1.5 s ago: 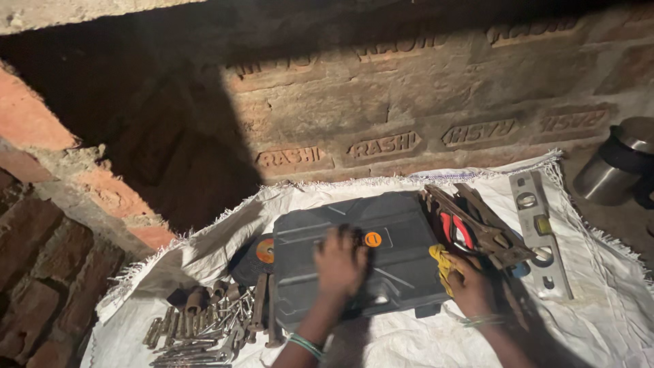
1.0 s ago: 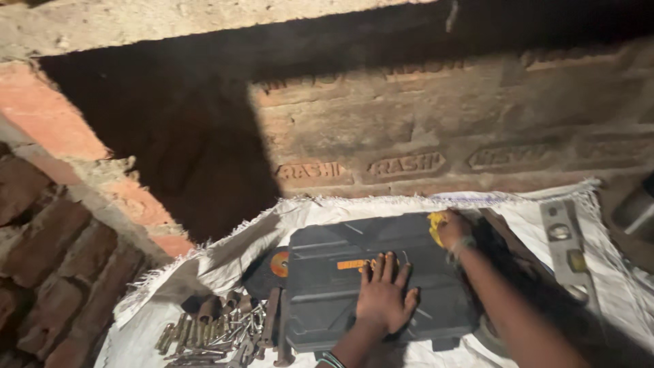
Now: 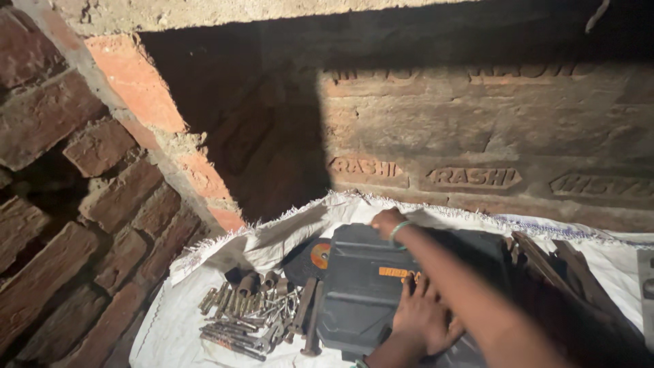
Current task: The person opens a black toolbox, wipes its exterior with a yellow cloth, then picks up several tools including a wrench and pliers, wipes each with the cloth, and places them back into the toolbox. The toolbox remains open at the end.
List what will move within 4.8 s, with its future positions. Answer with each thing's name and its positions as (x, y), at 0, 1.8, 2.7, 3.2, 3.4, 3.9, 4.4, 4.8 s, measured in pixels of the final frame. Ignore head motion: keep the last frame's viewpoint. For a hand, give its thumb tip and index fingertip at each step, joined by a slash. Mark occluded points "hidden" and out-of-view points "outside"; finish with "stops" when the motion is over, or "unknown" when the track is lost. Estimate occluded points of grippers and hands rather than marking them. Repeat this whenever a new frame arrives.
yellow cloth: hidden (359, 306) (391, 345) (402, 339) (398, 343) (411, 344) (390, 341) (414, 347)
left hand: (462, 323)/(450, 293) (326, 277)/(333, 273) (351, 287)/(321, 274) (346, 285)/(319, 274) stops
right hand: (384, 230)/(379, 229) (360, 312)/(354, 301) (394, 353)/(387, 345) (425, 347)/(418, 333) (415, 350)/(398, 337) (426, 342)/(426, 341) (403, 334)/(395, 326) (424, 327)/(403, 289)

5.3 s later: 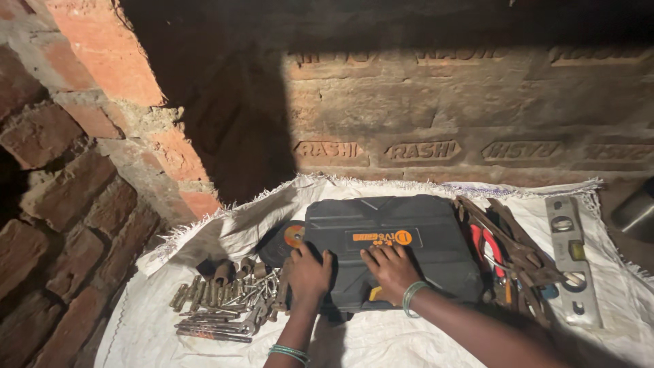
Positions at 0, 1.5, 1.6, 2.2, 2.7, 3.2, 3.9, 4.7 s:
black plastic toolbox: (390, 251) (390, 251) (390, 251) (390, 251) (390, 251) (390, 251) (396, 248) (402, 226)
yellow cloth: (377, 293) (381, 293) (380, 290) (477, 239) (505, 262) (503, 246) stops
left hand: (326, 252)/(299, 244) (328, 251)/(302, 245) (328, 251)/(303, 245) (328, 255)/(300, 247) (328, 255)/(301, 255) (323, 261)/(309, 255) (288, 252)/(296, 248) (332, 223)/(307, 205)
right hand: (375, 296)/(363, 251) (378, 294)/(364, 244) (377, 293)/(363, 246) (479, 230)/(493, 232) (506, 258)/(518, 241) (412, 331)/(406, 305) (405, 283)/(408, 279) (408, 155)/(399, 144)

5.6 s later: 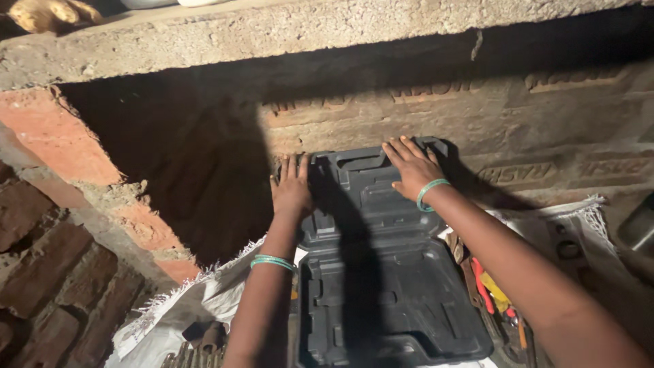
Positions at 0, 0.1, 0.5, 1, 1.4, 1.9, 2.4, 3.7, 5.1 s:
yellow cloth: (495, 289) (495, 289) (495, 289) (495, 289) (504, 283) outside outside outside outside
left hand: (304, 192)/(304, 153) (303, 189)/(306, 151) (304, 194)/(301, 150) (348, 236)/(335, 190) (409, 292)/(392, 252) (461, 362)/(462, 344) outside/(458, 337) (451, 353)/(451, 321) outside/(506, 352)
right hand: (394, 186)/(384, 143) (395, 187)/(384, 145) (417, 192)/(414, 152) (485, 265)/(481, 247) (503, 290)/(504, 273) outside/(470, 359) outside/(458, 355) (485, 290)/(506, 279) (526, 328)/(533, 307)

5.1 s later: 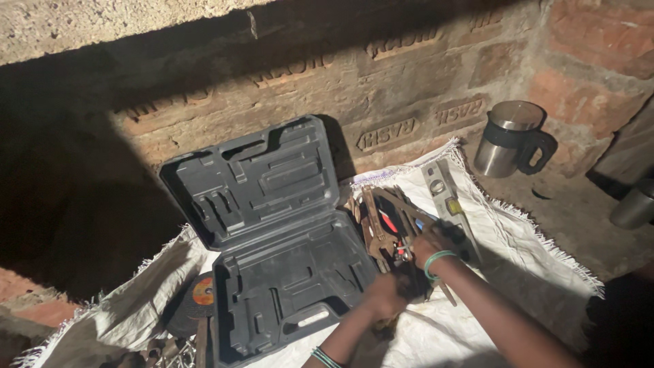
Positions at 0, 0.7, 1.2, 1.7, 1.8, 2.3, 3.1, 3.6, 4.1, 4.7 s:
yellow cloth: (386, 327) (386, 327) (386, 327) (386, 327) (386, 327) (376, 303) (301, 197) (298, 238) (282, 239) (374, 248)
long rusty bar wrench with forked head: (425, 258) (415, 240) (413, 232) (312, 245) (293, 255) (289, 268) (310, 225) (303, 199) (253, 237) (200, 265)
left hand: (406, 303)/(405, 285) (400, 289)/(399, 284) (379, 253)/(379, 255) (273, 202)/(286, 216) (253, 212)/(267, 226) (275, 222)/(275, 241) (323, 246)/(323, 253) (308, 257)/(326, 264) (205, 222)/(218, 237) (75, 248)/(94, 255)
right hand: (419, 260)/(422, 241) (425, 226)/(422, 223) (417, 249)/(407, 233) (352, 297)/(356, 290) (367, 317)/(373, 303) (386, 304)/(390, 292) (275, 162)/(284, 166) (280, 216)/(287, 224) (290, 240)/(283, 237) (362, 247)/(366, 239)

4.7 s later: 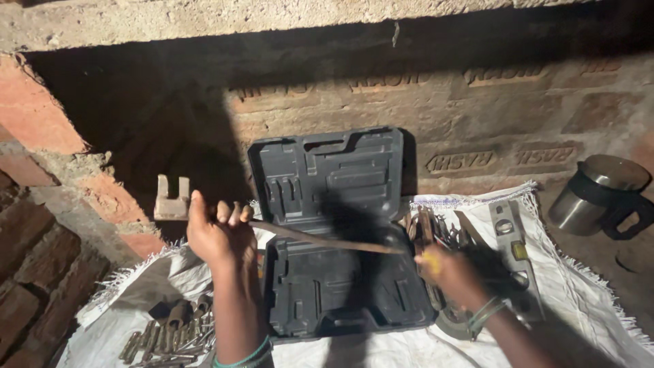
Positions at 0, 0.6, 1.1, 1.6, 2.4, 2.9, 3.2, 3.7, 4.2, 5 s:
yellow cloth: (431, 264) (368, 210) (385, 223) (481, 182) (453, 192) (416, 221) (418, 227) (356, 253) (451, 282) (374, 282)
long rusty bar wrench with forked head: (281, 232) (350, 224) (301, 291) (389, 225) (396, 234) (403, 227) (430, 193) (334, 237) (276, 246) (342, 267)
left hand: (195, 191)/(206, 200) (366, 231)/(362, 231) (374, 244)/(368, 240) (342, 250)/(320, 265) (379, 260)/(368, 266) (381, 264)/(376, 264) (388, 257)/(377, 236) (289, 202)/(304, 224) (210, 216)/(222, 231) (308, 244)/(312, 246)
right hand: (419, 260)/(423, 253) (350, 223)/(354, 193) (362, 216)/(380, 226) (465, 163)/(466, 176) (472, 154)/(463, 163) (407, 201)/(405, 203) (402, 207)/(402, 215) (366, 263)/(358, 245) (445, 291)/(438, 270) (385, 279)/(373, 275)

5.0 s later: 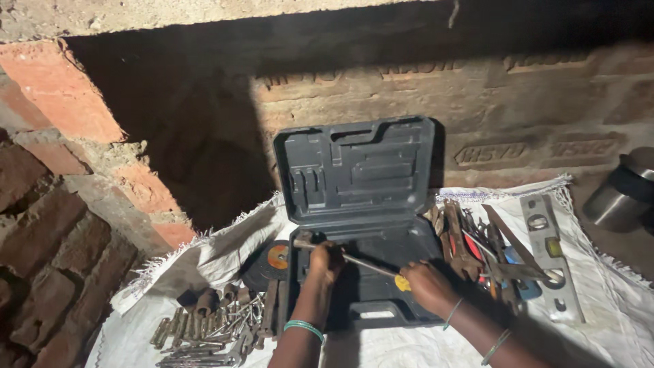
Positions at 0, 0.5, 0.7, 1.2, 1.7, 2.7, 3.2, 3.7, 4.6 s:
yellow cloth: (403, 282) (402, 280) (402, 281) (398, 290) (421, 283) (426, 298) (424, 298) (470, 259) (458, 269)
long rusty bar wrench with forked head: (368, 265) (370, 266) (372, 267) (370, 272) (378, 282) (375, 278) (373, 277) (367, 277) (367, 231)
left hand: (332, 241)/(336, 242) (335, 248)/(340, 247) (338, 253)/(344, 254) (333, 255)/(340, 254) (330, 257)/(334, 257) (334, 265)/(336, 260) (332, 265)/(335, 262) (339, 269)/(335, 254) (355, 214)/(350, 202)
right hand: (414, 279)/(402, 275) (411, 277)/(408, 277) (411, 278)/(407, 279) (411, 293)/(402, 287) (420, 294)/(414, 284) (438, 302)/(422, 292) (437, 301)/(423, 291) (458, 257)/(460, 249) (445, 267)/(442, 260)

